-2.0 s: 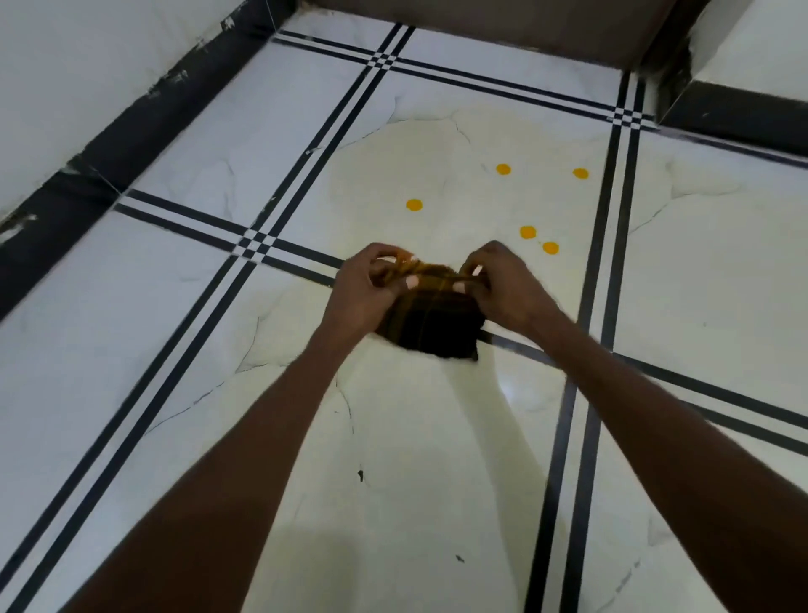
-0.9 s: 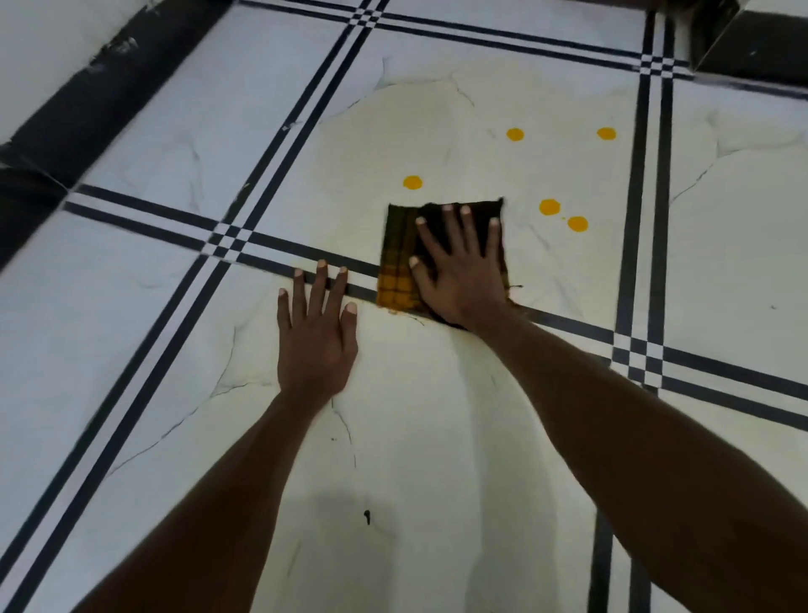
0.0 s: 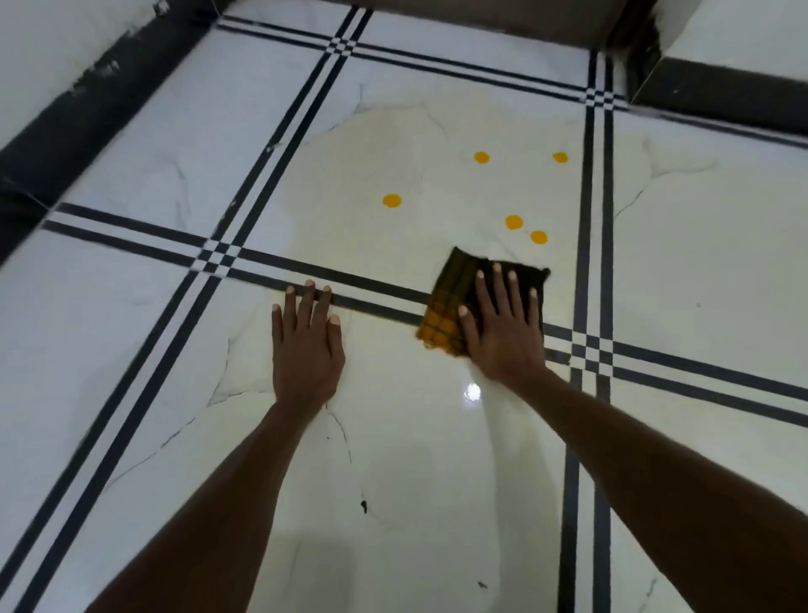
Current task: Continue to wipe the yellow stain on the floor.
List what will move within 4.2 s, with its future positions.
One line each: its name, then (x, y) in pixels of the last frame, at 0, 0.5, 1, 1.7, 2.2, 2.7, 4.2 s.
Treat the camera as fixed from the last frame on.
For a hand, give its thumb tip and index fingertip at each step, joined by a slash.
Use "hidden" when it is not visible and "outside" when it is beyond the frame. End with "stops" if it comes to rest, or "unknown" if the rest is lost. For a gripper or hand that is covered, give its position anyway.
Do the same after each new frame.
yellow and black plaid rag: (482, 307) (518, 325) (478, 262) (473, 213) (416, 236) (399, 206) (466, 253)
left hand: (327, 317)/(320, 292) (365, 255)/(353, 229) (369, 249)/(360, 222) (367, 247)/(357, 218) (365, 248)/(354, 222) (364, 248)/(354, 220) (382, 247)/(359, 223)
right hand: (464, 307)/(482, 273) (495, 313)/(505, 273) (458, 266)/(454, 235) (458, 219)/(443, 190) (399, 243)/(385, 213) (376, 205)/(370, 184) (442, 243)/(447, 217)

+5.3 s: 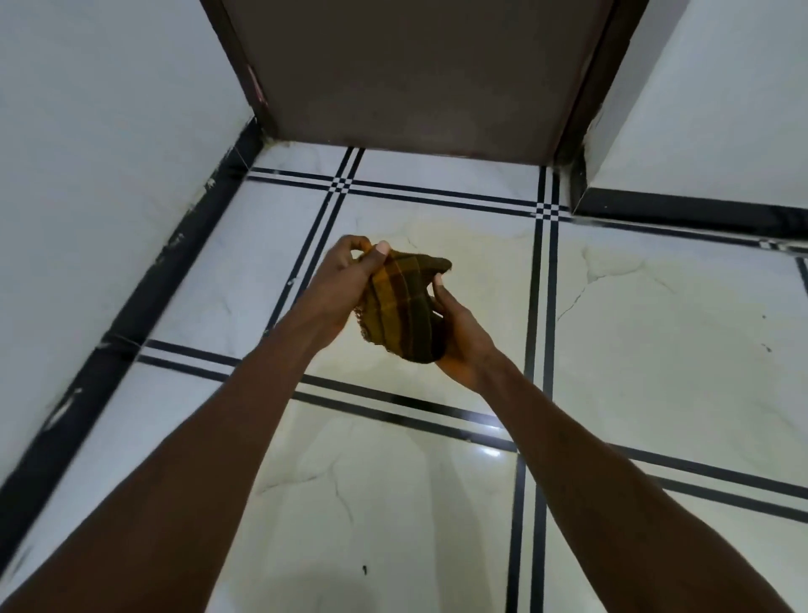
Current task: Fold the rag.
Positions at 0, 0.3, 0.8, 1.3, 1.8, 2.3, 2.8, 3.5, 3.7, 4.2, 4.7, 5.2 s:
yellow and black plaid rag: (403, 305) (277, 101) hidden hidden hidden hidden hidden hidden hidden hidden hidden hidden
left hand: (384, 244)/(379, 250) outside unknown
right hand: (434, 283)/(407, 297) (381, 84)/(359, 110) unknown

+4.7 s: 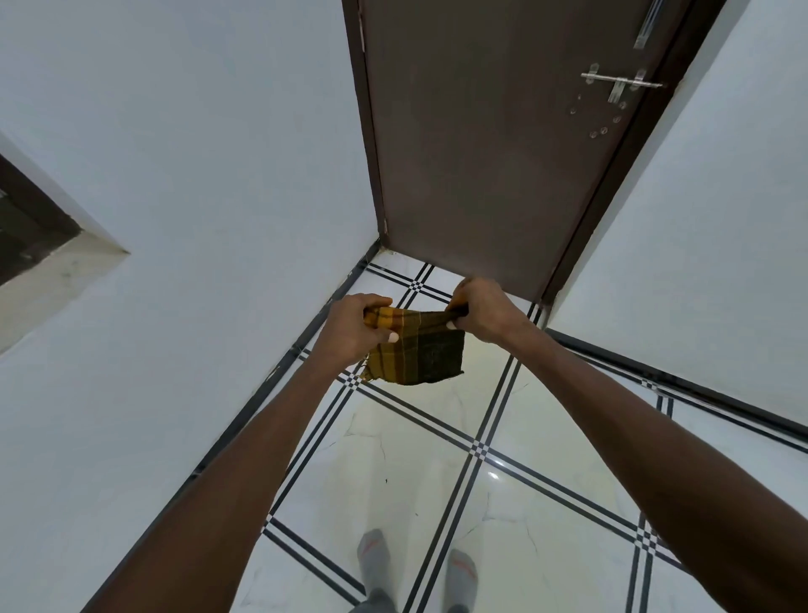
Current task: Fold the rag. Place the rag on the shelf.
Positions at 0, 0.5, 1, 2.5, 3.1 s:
yellow and black plaid rag: (415, 345) (421, 306) (422, 336) outside hidden
left hand: (399, 335)/(387, 300) (375, 270)/(386, 277) (410, 339)/(396, 314) outside unknown
right hand: (449, 320)/(448, 309) (471, 266)/(454, 266) (455, 350)/(448, 318) outside unknown

